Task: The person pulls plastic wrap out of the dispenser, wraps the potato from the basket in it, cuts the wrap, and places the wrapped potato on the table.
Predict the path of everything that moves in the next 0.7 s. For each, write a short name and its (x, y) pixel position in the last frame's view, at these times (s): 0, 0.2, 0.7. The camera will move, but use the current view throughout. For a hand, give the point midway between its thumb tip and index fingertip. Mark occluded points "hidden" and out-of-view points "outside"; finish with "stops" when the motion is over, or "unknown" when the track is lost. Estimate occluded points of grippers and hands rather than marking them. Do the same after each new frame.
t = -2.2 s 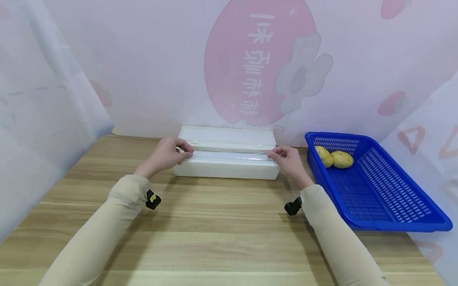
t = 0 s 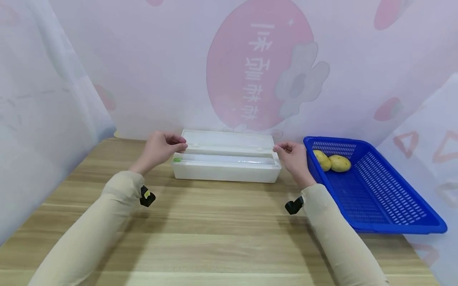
left hand: (179, 146) (178, 143) (176, 134)
right hand: (266, 147) (267, 145) (268, 138)

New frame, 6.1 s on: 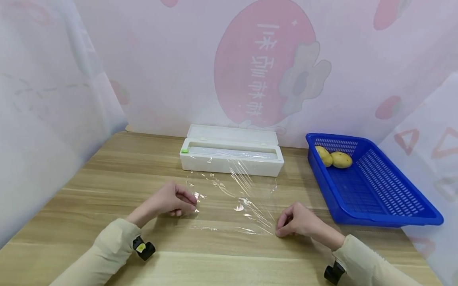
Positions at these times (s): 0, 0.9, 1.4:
right hand: (269, 230) (272, 209) (290, 174)

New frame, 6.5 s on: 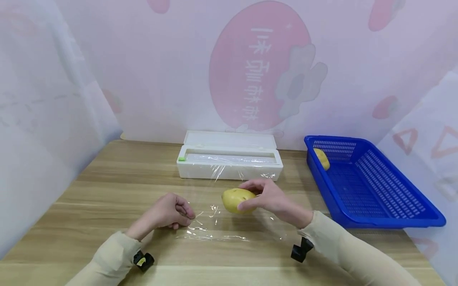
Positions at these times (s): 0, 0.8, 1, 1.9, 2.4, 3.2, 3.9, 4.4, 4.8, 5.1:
yellow potato: (239, 200) (232, 214) (231, 216) (233, 223) stops
left hand: (184, 219) (184, 219) (184, 219) (185, 218) (182, 229) (173, 238) (172, 237) (172, 236) (172, 235) (172, 228)
right hand: (230, 197) (223, 211) (221, 214) (227, 216) (270, 228) (274, 241) (273, 240) stops

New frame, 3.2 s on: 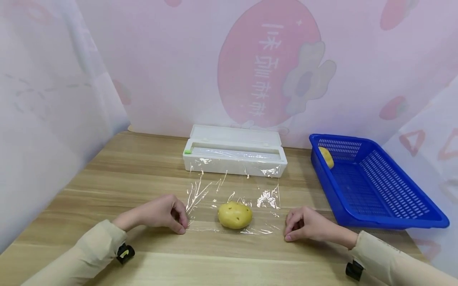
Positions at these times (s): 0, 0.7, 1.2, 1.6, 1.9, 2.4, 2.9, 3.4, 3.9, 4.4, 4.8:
left hand: (178, 229) (177, 227) (177, 226) (177, 225) (178, 219) (208, 214) (225, 218) (226, 213) (225, 211) (231, 213) (230, 211)
right hand: (276, 236) (275, 234) (273, 232) (274, 230) (275, 231) (277, 230) (277, 223) (276, 218) (266, 210) (269, 219) (256, 225)

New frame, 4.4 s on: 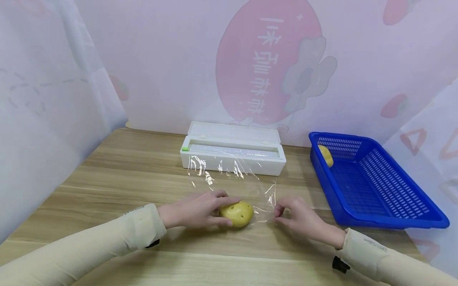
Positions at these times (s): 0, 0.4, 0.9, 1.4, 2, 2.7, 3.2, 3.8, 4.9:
clear plastic wrap: (234, 191) (233, 191) (234, 190) (235, 188) (235, 184) (235, 178) (236, 174) stops
yellow potato: (236, 214) (237, 213) (237, 213) (238, 208) (241, 200) (239, 192) (236, 187) (237, 183) (235, 179)
left hand: (228, 211) (228, 209) (227, 208) (229, 206) (233, 199) (231, 186) (228, 176) (226, 181) (223, 180)
right hand: (266, 217) (253, 223) (245, 227) (246, 217) (250, 206) (239, 196) (235, 187) (235, 183) (234, 181)

